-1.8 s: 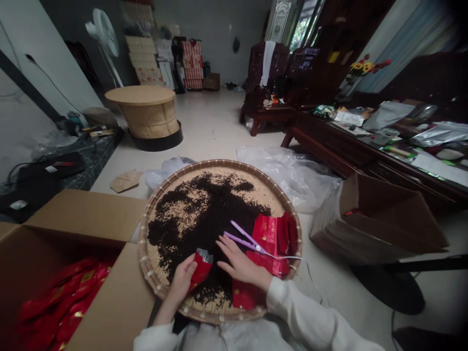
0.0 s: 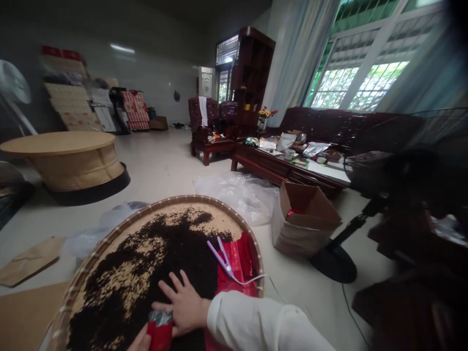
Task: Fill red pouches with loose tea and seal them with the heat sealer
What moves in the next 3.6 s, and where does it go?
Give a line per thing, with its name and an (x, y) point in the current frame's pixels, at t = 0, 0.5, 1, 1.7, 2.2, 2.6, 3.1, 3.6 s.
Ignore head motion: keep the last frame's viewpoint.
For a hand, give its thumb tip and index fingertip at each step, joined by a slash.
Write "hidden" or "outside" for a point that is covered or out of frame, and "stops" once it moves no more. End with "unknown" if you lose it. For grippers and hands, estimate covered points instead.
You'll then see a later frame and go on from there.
red foil tea pouch: (157, 343) (157, 338) (163, 334) (170, 326) (165, 336) (169, 335) (180, 318) (182, 325)
handful of dark tea leaves: hidden hidden (196, 278) (171, 292) (163, 305) hidden hidden hidden
right hand: (161, 336)/(157, 309) (162, 328)/(165, 318) (195, 257)/(185, 265) (184, 258)/(166, 279) (172, 305)/(160, 298) (169, 316)/(174, 316) (177, 306)/(186, 301) (166, 318)/(187, 319)

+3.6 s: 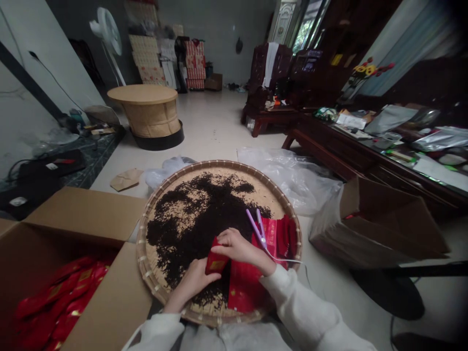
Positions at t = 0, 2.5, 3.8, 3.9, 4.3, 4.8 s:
red foil tea pouch: (217, 259) (208, 255) (206, 258) (207, 258) (214, 272) (222, 266)
left hand: (220, 274)/(220, 266) (198, 252)/(208, 247) (207, 267)/(204, 234) (208, 263)/(206, 238) (217, 269)/(220, 260) (230, 284)/(231, 284)
right hand: (208, 250)/(222, 258) (219, 243)/(215, 240) (219, 249)/(209, 250) (225, 237)/(217, 239) (212, 252)/(217, 257) (212, 250)/(221, 257)

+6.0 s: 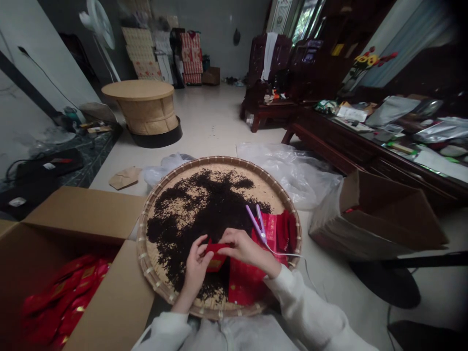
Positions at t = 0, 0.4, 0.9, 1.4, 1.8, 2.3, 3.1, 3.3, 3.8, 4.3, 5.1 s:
red foil tea pouch: (216, 257) (217, 264) (217, 270) (214, 263) (218, 268) (218, 269) (217, 272) (216, 268) (213, 270) stops
purple heat sealer: (257, 223) (257, 223) (257, 223) (257, 214) (222, 247) stops
left hand: (211, 249)/(208, 244) (213, 247)/(213, 248) (227, 258)/(223, 253) (223, 253)/(220, 247) (228, 258)/(223, 250) (214, 245)/(215, 242) (226, 259)/(221, 251) (226, 259)/(222, 250) (212, 243)/(215, 239) (211, 243)/(215, 243) (213, 244)/(216, 244)
right hand: (214, 251)/(215, 250) (217, 242)/(220, 246) (219, 246)/(220, 248) (254, 218)/(256, 206) (226, 255)/(218, 239) (222, 251)/(214, 244) (222, 249)/(213, 243) (227, 252)/(218, 241) (223, 249)/(215, 243) stops

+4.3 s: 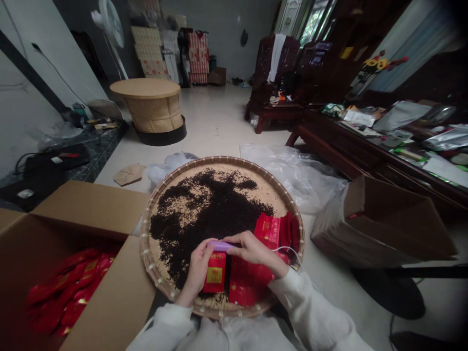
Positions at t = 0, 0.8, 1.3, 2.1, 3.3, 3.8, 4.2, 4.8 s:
red foil tea pouch: (215, 271) (215, 272) (220, 270) (220, 270) (201, 268) (186, 272) (196, 278) (11, 260)
red foil tea pouch: hidden hidden hidden hidden hidden (236, 278) (229, 258) (219, 254)
purple heat sealer: (224, 246) (225, 247) (229, 244) (262, 224) stops
left hand: (214, 242)/(218, 242) (215, 243)/(218, 243) (230, 259)/(226, 250) (230, 261)/(226, 255) (186, 238)/(198, 243) (171, 236)/(176, 235) (190, 267)/(188, 250) (180, 242)/(179, 228)
right hand: (223, 250)/(216, 244) (224, 252)/(217, 245) (228, 249)/(222, 244) (217, 244)/(220, 250) (229, 246)/(228, 247) (239, 259)/(235, 260) (242, 245)/(243, 246) (233, 247)/(236, 246)

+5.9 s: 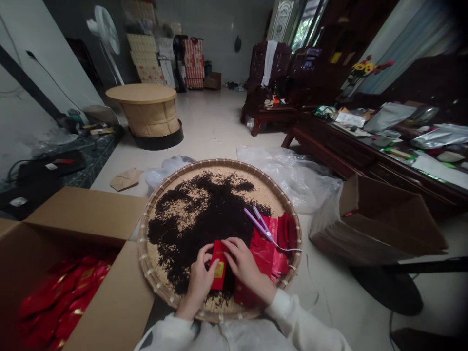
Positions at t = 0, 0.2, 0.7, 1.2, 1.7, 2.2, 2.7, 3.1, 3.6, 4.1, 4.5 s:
red foil tea pouch: (219, 265) (218, 268) (220, 272) (219, 284) (227, 274) (223, 279) (225, 282) (222, 287) (221, 284) (207, 270) (191, 257)
left hand: (215, 259)/(213, 246) (216, 260)/(216, 250) (219, 263)/(221, 260) (220, 261)/(221, 265) (224, 264)/(231, 268) (225, 268)/(227, 260) (232, 281)/(235, 270) (224, 295)/(230, 271) (221, 296)/(233, 269) (207, 277)/(207, 268) (194, 261)/(188, 253)
right hand: (227, 252)/(219, 242) (227, 253)/(223, 252) (226, 258)/(228, 262) (229, 269)/(225, 274) (222, 289)/(228, 292) (224, 284)/(223, 292) unknown

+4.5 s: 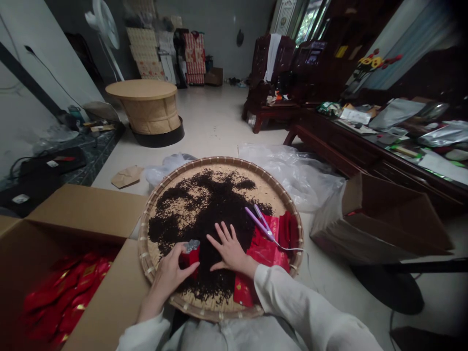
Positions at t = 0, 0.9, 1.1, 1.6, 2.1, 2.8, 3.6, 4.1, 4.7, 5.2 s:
red foil tea pouch: (192, 256) (197, 249) (203, 249) (211, 248) (215, 250) (213, 251) (211, 253) (222, 254) (223, 265) (222, 258)
handful of dark tea leaves: hidden hidden hidden (236, 231) (227, 233) (218, 239) hidden hidden hidden hidden
left hand: (194, 260)/(188, 252) (200, 254)/(195, 247) (205, 254)/(201, 245) (214, 253)/(211, 244) (216, 255)/(214, 245) (213, 254)/(211, 246) (216, 257)/(205, 230) (225, 261)/(225, 247) (221, 251)/(225, 246) (229, 272)/(226, 248)
right hand: (211, 273)/(207, 235) (219, 257)/(212, 238) (221, 246)/(217, 236) (241, 217)/(234, 217) (237, 215)/(230, 217) (233, 221)/(223, 219) (227, 236)/(221, 231) (223, 236)/(225, 241) (224, 261)/(230, 257) (226, 264)/(229, 262)

